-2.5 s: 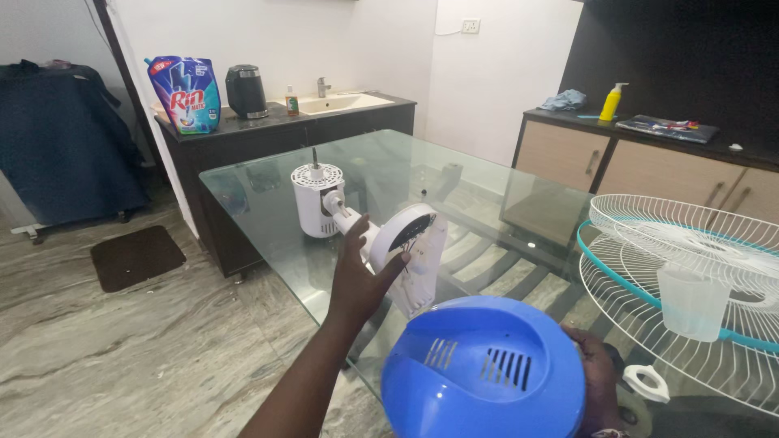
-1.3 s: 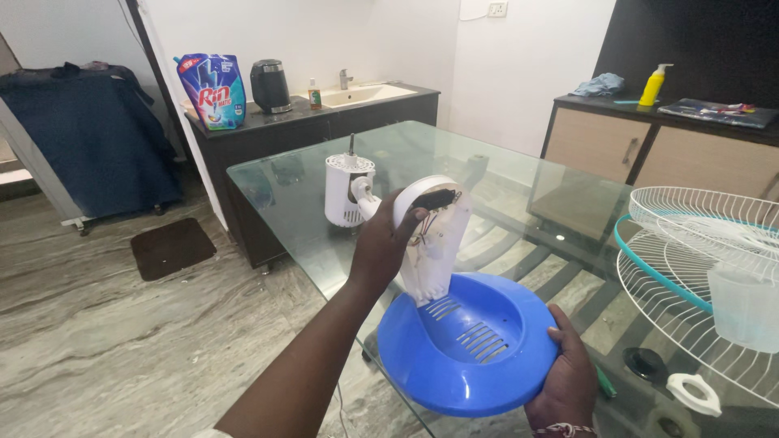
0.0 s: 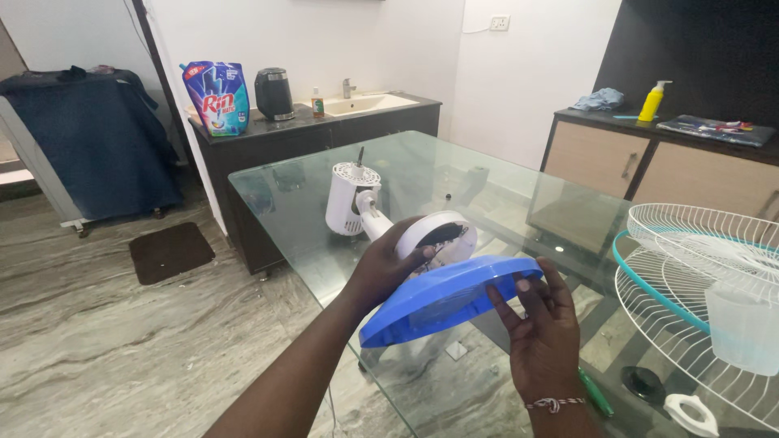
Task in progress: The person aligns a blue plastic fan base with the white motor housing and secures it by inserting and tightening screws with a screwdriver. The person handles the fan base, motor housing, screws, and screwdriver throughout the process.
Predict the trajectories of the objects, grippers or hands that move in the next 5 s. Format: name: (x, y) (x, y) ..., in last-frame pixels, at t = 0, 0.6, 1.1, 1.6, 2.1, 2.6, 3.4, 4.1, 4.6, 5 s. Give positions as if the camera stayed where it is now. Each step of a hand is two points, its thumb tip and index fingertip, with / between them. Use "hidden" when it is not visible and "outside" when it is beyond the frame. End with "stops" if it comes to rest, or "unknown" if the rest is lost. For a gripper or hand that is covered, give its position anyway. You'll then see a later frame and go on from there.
blue plastic fan base: (448, 299) (431, 282) (446, 280) (546, 314) (679, 357) (666, 340) (559, 246) (546, 242) (518, 217) (504, 246)
white fan motor housing with stand: (389, 226) (362, 215) (374, 217) (400, 236) (430, 232) (457, 244) (446, 240) (444, 236) (406, 233) (398, 230)
left hand: (432, 250)/(427, 220) (406, 249)/(419, 228) (395, 264)/(398, 240) (446, 300)/(440, 248) (502, 269)/(483, 235) (556, 279)/(524, 237) (503, 236)/(529, 237) (507, 201)/(540, 211) (460, 186)/(483, 182) (458, 208)/(476, 212)
right hand: (524, 285)/(540, 260) (474, 248)/(507, 227) (504, 251)/(508, 243) (552, 283)/(535, 276) (611, 271)/(583, 269) (633, 243)/(597, 252) (620, 189)/(597, 226) (625, 205)/(643, 218) (505, 163)/(605, 187) (514, 189)/(596, 242)

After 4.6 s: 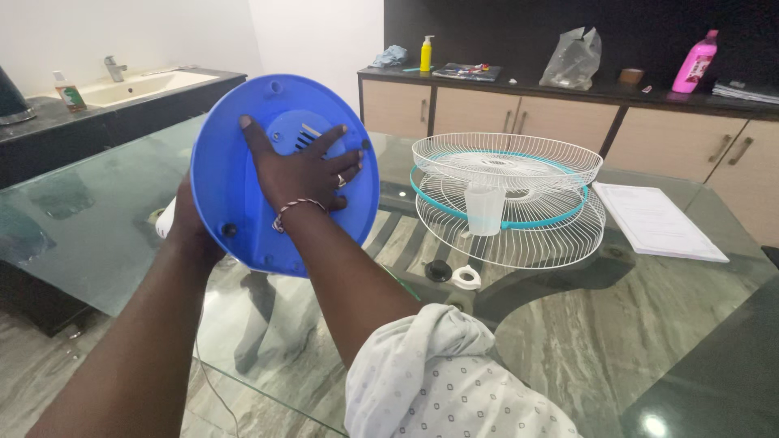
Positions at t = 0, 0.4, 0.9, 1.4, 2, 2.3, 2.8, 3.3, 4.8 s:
blue plastic fan base: (284, 174) (288, 205) (294, 222) (296, 227) (284, 229) (275, 225) (273, 214) (260, 211) (257, 220)
white fan motor housing with stand: (167, 220) (167, 220) (149, 220) (157, 218) (121, 223) (108, 219) (86, 219) (73, 219) (137, 196)
left hand: (213, 155)/(241, 147) (230, 179)/(252, 179) (221, 163)/(261, 174) (190, 251)/(222, 246) (246, 284)/(212, 248) (233, 286)/(202, 251) (217, 269)/(196, 256) (197, 268)/(178, 255) (205, 276)/(183, 264)
right hand: (246, 123)/(350, 130) (272, 147)/(363, 180) (271, 168)/(360, 193) (275, 174)/(358, 200) (271, 183)/(357, 203) (277, 190)/(339, 194) (286, 196)/(335, 191) (268, 203)/(325, 187) (351, 285)/(351, 281)

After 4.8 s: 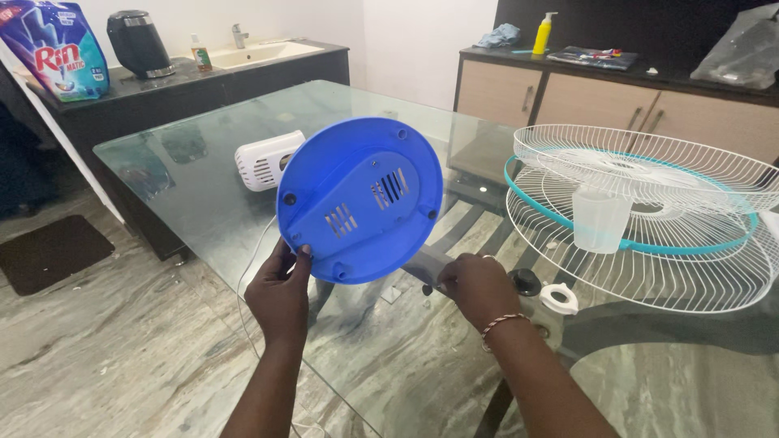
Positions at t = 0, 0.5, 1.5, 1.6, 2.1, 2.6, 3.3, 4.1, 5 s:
blue plastic fan base: (360, 200) (348, 200) (272, 189) (269, 191) (283, 186) (279, 248) (198, 269) (204, 172) (340, 186)
white fan motor housing with stand: (270, 163) (272, 153) (305, 121) (301, 122) (252, 197) stops
left hand: (306, 248)/(288, 232) (292, 243)/(275, 229) (223, 214)/(216, 212) (221, 217)/(216, 220) (334, 235)/(320, 221) (391, 227)/(395, 206) (395, 236)/(383, 212) (345, 184)/(339, 171) (406, 252)/(398, 236)
right hand: (443, 284)/(442, 280) (445, 268)/(445, 266) (421, 251)/(420, 252) (421, 247)/(418, 250) (422, 243)/(417, 245) (419, 224)/(419, 225) (350, 205)/(344, 174) (352, 191)/(350, 189) (403, 235)/(402, 232)

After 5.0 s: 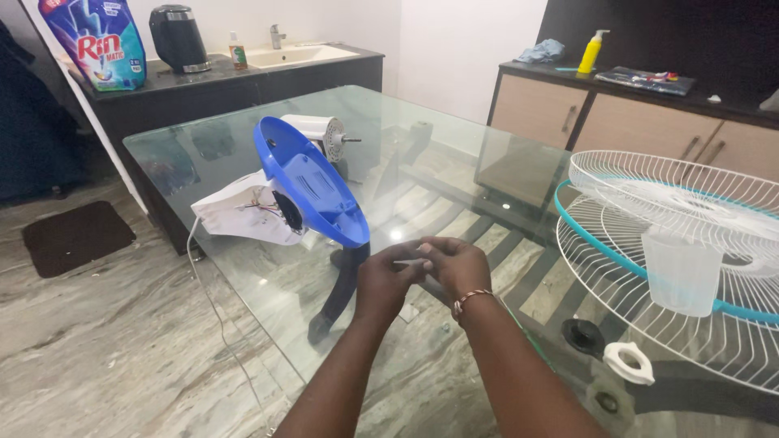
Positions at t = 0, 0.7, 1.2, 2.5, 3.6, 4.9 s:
metal screws: (409, 262) (412, 257) (412, 255) (415, 261) (421, 269) (333, 253)
left hand: (426, 266)/(418, 247) (406, 256)/(408, 241) (410, 257)/(411, 243) (409, 255)/(413, 252) (421, 263)/(422, 265) (312, 273)/(312, 271)
right hand: (424, 247)/(422, 243) (426, 248)/(427, 247) (416, 252)/(418, 253) (422, 256)/(418, 253) (425, 280)/(431, 271) (343, 260)/(344, 251)

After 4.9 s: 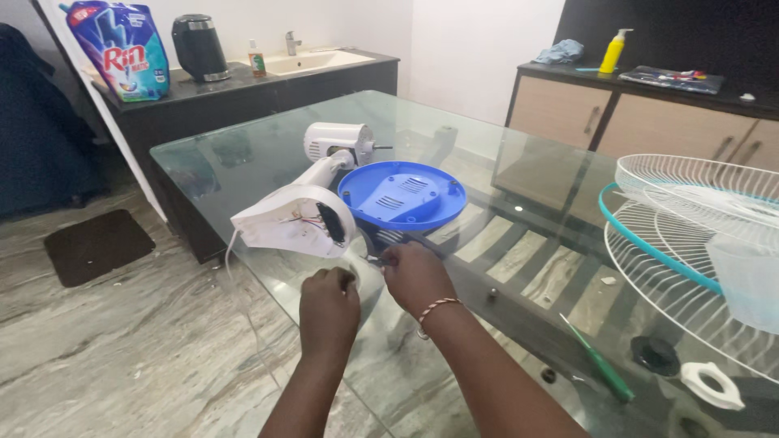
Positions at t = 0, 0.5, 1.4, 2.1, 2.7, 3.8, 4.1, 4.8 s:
white fan motor housing with stand: (307, 198) (307, 198) (307, 198) (307, 198) (307, 198) (308, 203) (330, 185) (344, 193)
metal screws: (375, 259) (366, 261) (341, 266) (338, 263) (341, 265) hidden hidden hidden
left hand: (357, 280)/(356, 278) (346, 286)/(343, 278) (334, 268)/(339, 264) (329, 269)/(334, 260) (330, 271)/(334, 259) (250, 228)/(242, 228) (260, 208)/(265, 222) (266, 238)/(291, 240)
right hand: (385, 266)/(386, 256) (369, 259)/(372, 257) (347, 260)/(348, 253) (339, 270)/(341, 251) (342, 273)/(341, 251) (354, 247)/(355, 237) (398, 212)/(405, 200) (378, 233)/(381, 223)

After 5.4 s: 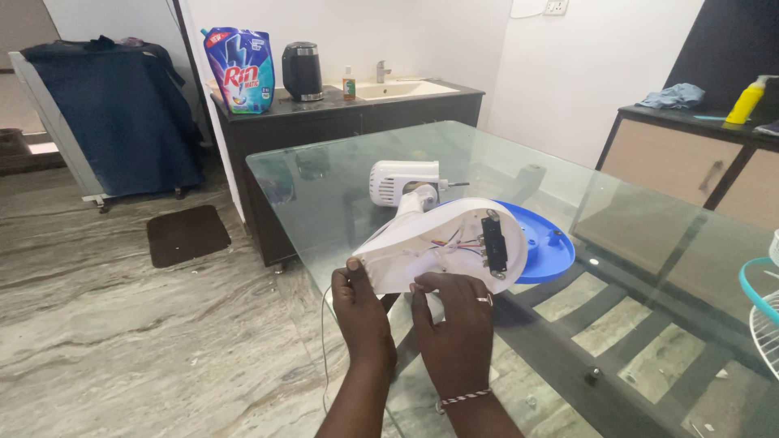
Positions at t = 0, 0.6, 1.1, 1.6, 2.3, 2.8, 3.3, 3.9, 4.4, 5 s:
blue plastic fan base: (538, 246) (538, 246) (538, 246) (557, 252) (569, 257) (600, 283) (607, 325) (691, 287) (658, 259) (490, 245)
white fan motor housing with stand: (432, 231) (435, 228) (430, 232) (443, 239) (435, 236) (430, 234) (432, 232) (449, 229) (439, 229) (378, 191)
metal screws: hidden hidden (456, 305) hidden hidden hidden (648, 379) outside hidden hidden
left hand: (349, 261)/(371, 270) (361, 262)/(377, 273) (362, 262)/(379, 271) (360, 263)/(383, 269) (363, 262)/(381, 271) (358, 261)/(378, 267) (367, 257)/(387, 268) (381, 256)/(397, 271) (390, 261)/(405, 271) (373, 267)/(409, 266)
right hand: (416, 291)/(423, 281) (400, 277)/(414, 287) (443, 272)/(442, 277) (539, 290)/(542, 267) (533, 289)/(534, 263) (579, 331)/(566, 303) (622, 371)/(609, 326) (716, 365)/(743, 323) (658, 365)/(674, 331) (501, 365)/(489, 343)

